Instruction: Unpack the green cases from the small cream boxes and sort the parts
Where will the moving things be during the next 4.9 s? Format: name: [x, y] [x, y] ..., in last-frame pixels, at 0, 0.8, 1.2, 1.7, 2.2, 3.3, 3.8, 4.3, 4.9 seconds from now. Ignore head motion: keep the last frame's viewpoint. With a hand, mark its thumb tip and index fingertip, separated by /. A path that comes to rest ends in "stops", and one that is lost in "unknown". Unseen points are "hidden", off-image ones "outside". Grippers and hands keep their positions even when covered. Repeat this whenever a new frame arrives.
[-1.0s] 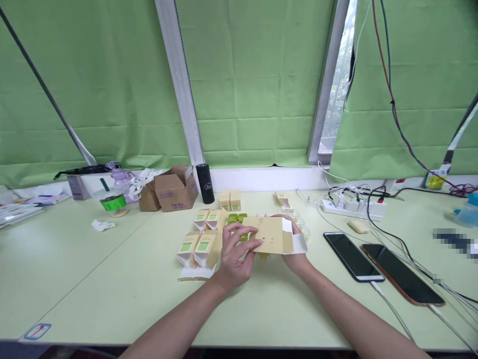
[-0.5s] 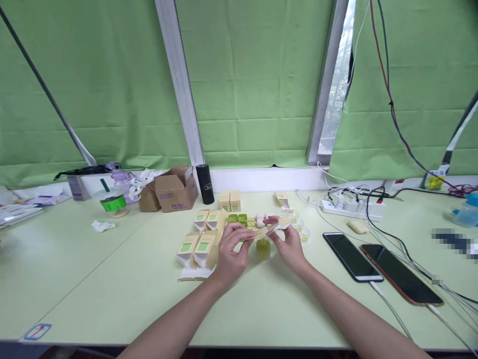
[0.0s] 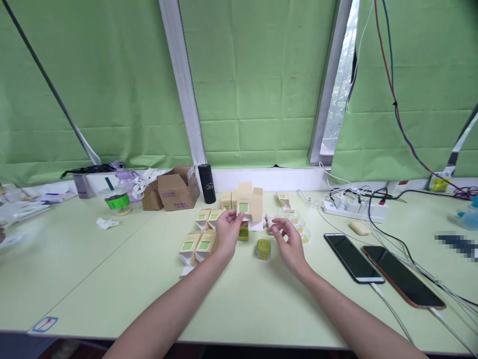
unfolded cream box with green label: [246, 203] [266, 199] [265, 202] [273, 201] stops
green case shell: [263, 246] [263, 246] [263, 246] [263, 246] [263, 246] [263, 237] [261, 232] stops
clear plastic cover: [263, 255] [263, 255] [263, 255] [263, 255] [263, 255] [263, 246] [263, 238] [263, 235] [265, 231]
left hand: [246, 210]/[241, 211] [266, 196]/[261, 198] [269, 205]/[264, 197] [281, 203]/[276, 199] [271, 197]/[270, 190] [260, 244]/[259, 232] [253, 231]/[255, 227] [253, 234]/[256, 226] [252, 230]/[252, 224]
right hand: [273, 226]/[272, 223] [275, 225]/[272, 226] [274, 227]/[272, 226] [275, 226]/[272, 225] [277, 226]/[274, 225] [271, 236]/[268, 235] [266, 234]/[265, 232] [267, 233]/[268, 234] [263, 238]/[271, 223]

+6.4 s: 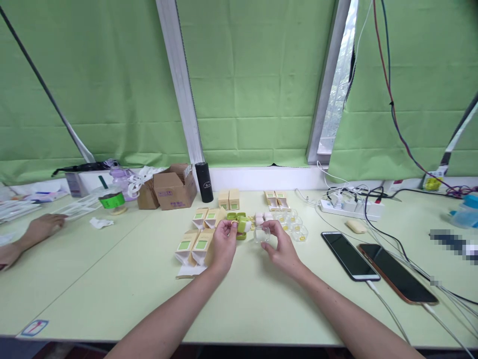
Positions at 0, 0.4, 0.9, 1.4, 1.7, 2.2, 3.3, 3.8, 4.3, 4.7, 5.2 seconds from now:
green case shell: [241, 227] [241, 228] [242, 229] [244, 228] [246, 229] [252, 236] [262, 232] [259, 233] stops
clear plastic cover: [262, 235] [266, 234] [284, 231] [285, 231] hidden hidden hidden hidden hidden hidden hidden
white rounded insert: hidden hidden hidden [250, 228] [252, 229] [256, 236] [266, 227] [265, 232] stops
left hand: [237, 221]/[235, 225] [238, 220]/[236, 225] [240, 221]/[237, 226] [242, 222]/[238, 227] [244, 225]/[241, 229] [252, 232]/[250, 235] [253, 228]/[251, 228] [260, 235]/[258, 227] [259, 236]/[260, 228] stops
right hand: [265, 244]/[262, 230] [274, 239]/[269, 239] [294, 237]/[291, 238] [296, 235]/[291, 231] [278, 229]/[272, 222] [265, 239]/[253, 230] [268, 228]/[266, 229] [262, 242]/[266, 227] [262, 243]/[257, 229] [262, 242]/[255, 233] [263, 239]/[257, 231]

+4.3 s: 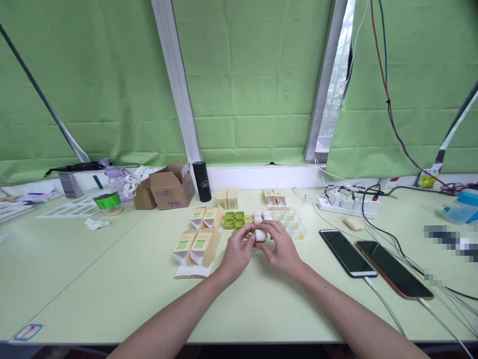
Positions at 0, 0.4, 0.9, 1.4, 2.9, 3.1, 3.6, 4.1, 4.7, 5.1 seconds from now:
green case shell: [255, 235] [254, 236] [254, 234] [254, 233] [240, 221] [239, 221] [238, 220] [239, 221] [240, 223] [244, 225]
white rounded insert: [261, 235] [260, 236] [261, 234] [261, 232] [269, 225] [269, 223] [258, 224] [257, 227] [257, 227] hidden
left hand: [257, 235]/[258, 227] [257, 238]/[258, 229] [256, 238]/[257, 227] [258, 239]/[255, 226] [242, 225]/[237, 215] [241, 224]/[236, 215] [240, 224]/[236, 215] [239, 225]/[235, 215] [243, 229]/[236, 217] [249, 235]/[239, 221]
right hand: [260, 243]/[256, 228] [261, 241]/[253, 232] [261, 238]/[255, 230] [258, 236]/[258, 230] [266, 228]/[266, 219] [264, 228]/[267, 214] [263, 228]/[254, 221] [261, 231]/[256, 227] [268, 227]/[263, 226] [254, 239]/[251, 224]

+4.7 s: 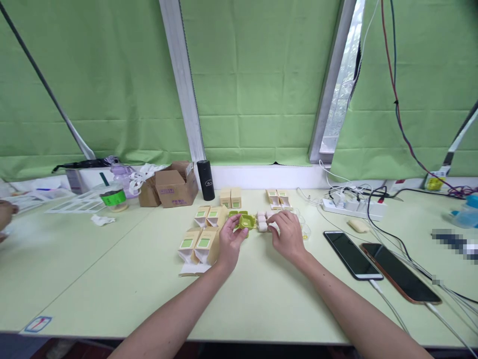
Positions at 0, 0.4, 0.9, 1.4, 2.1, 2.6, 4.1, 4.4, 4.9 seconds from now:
green case shell: [246, 221] [250, 224] [259, 230] stops
left hand: [249, 227]/[242, 215] [256, 234]/[245, 219] [268, 240]/[256, 230] [260, 233]/[252, 219] [257, 230]/[257, 223] [257, 230]/[258, 227] [255, 233]/[254, 233] [256, 233]/[254, 224] [261, 236]/[259, 219]
right hand: [274, 226]/[269, 225] [260, 237]/[258, 223] [264, 238]/[262, 225] [263, 237]/[263, 222] [259, 236]/[261, 221] [259, 237]/[258, 220] [260, 241]/[256, 224] [262, 234]/[257, 219] [266, 237]/[259, 220]

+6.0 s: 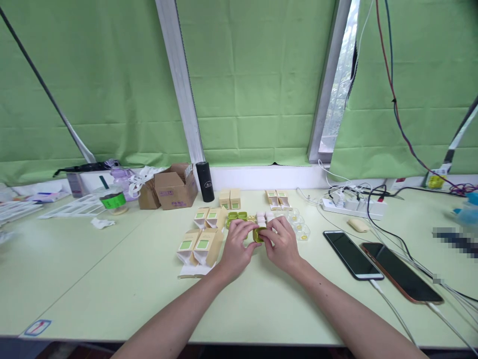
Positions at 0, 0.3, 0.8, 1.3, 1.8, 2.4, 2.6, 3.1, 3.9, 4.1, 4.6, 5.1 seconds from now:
green case shell: [258, 234] [259, 233] [257, 233] [256, 232] [253, 231] [236, 218] [235, 218] [235, 218] [248, 222] [248, 222] [235, 215] [229, 231]
small pale gold clip: [259, 234] [259, 234] [259, 234] [257, 233] [256, 232] [253, 227] stops
left hand: [258, 241]/[260, 227] [259, 240]/[261, 226] [256, 238]/[258, 225] [256, 237]/[256, 224] [253, 236]/[254, 224] [239, 222]/[232, 210] [238, 221]/[232, 211] [239, 221]/[233, 212] [243, 219]/[248, 227] [243, 221]/[247, 228] [235, 219]/[236, 220] [231, 230]/[228, 238]
right hand: [266, 232]/[259, 236] [265, 232]/[260, 237] [265, 232]/[259, 237] [264, 232]/[259, 238] [263, 233]/[259, 238] [258, 226]/[255, 230] [255, 226]/[252, 228] [251, 226]/[251, 227] [260, 249]/[260, 254] stops

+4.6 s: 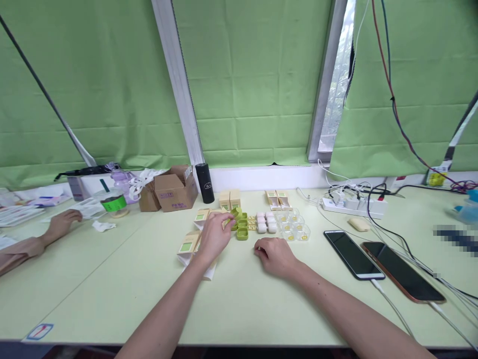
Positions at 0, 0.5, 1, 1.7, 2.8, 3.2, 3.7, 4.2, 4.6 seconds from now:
green case shell: [235, 216] [229, 233] stops
closed small cream box: [235, 201] [235, 201] [235, 201] [235, 201] [235, 201] [235, 201] [235, 201] [241, 202] [256, 216]
left hand: [235, 220]/[236, 221] [231, 232]/[229, 239] [226, 237]/[226, 245] [224, 236]/[226, 240] [223, 233]/[227, 236] [228, 205]/[229, 198] [233, 206]/[235, 201] [241, 201]/[243, 193] [252, 216]/[255, 206]
right hand: [260, 251]/[258, 255] [261, 251]/[259, 257] [260, 251]/[259, 257] [260, 253]/[256, 254] [255, 254]/[253, 253] [261, 251]/[261, 254] [261, 254]/[254, 251] [263, 249]/[256, 247] [279, 226]/[276, 222]

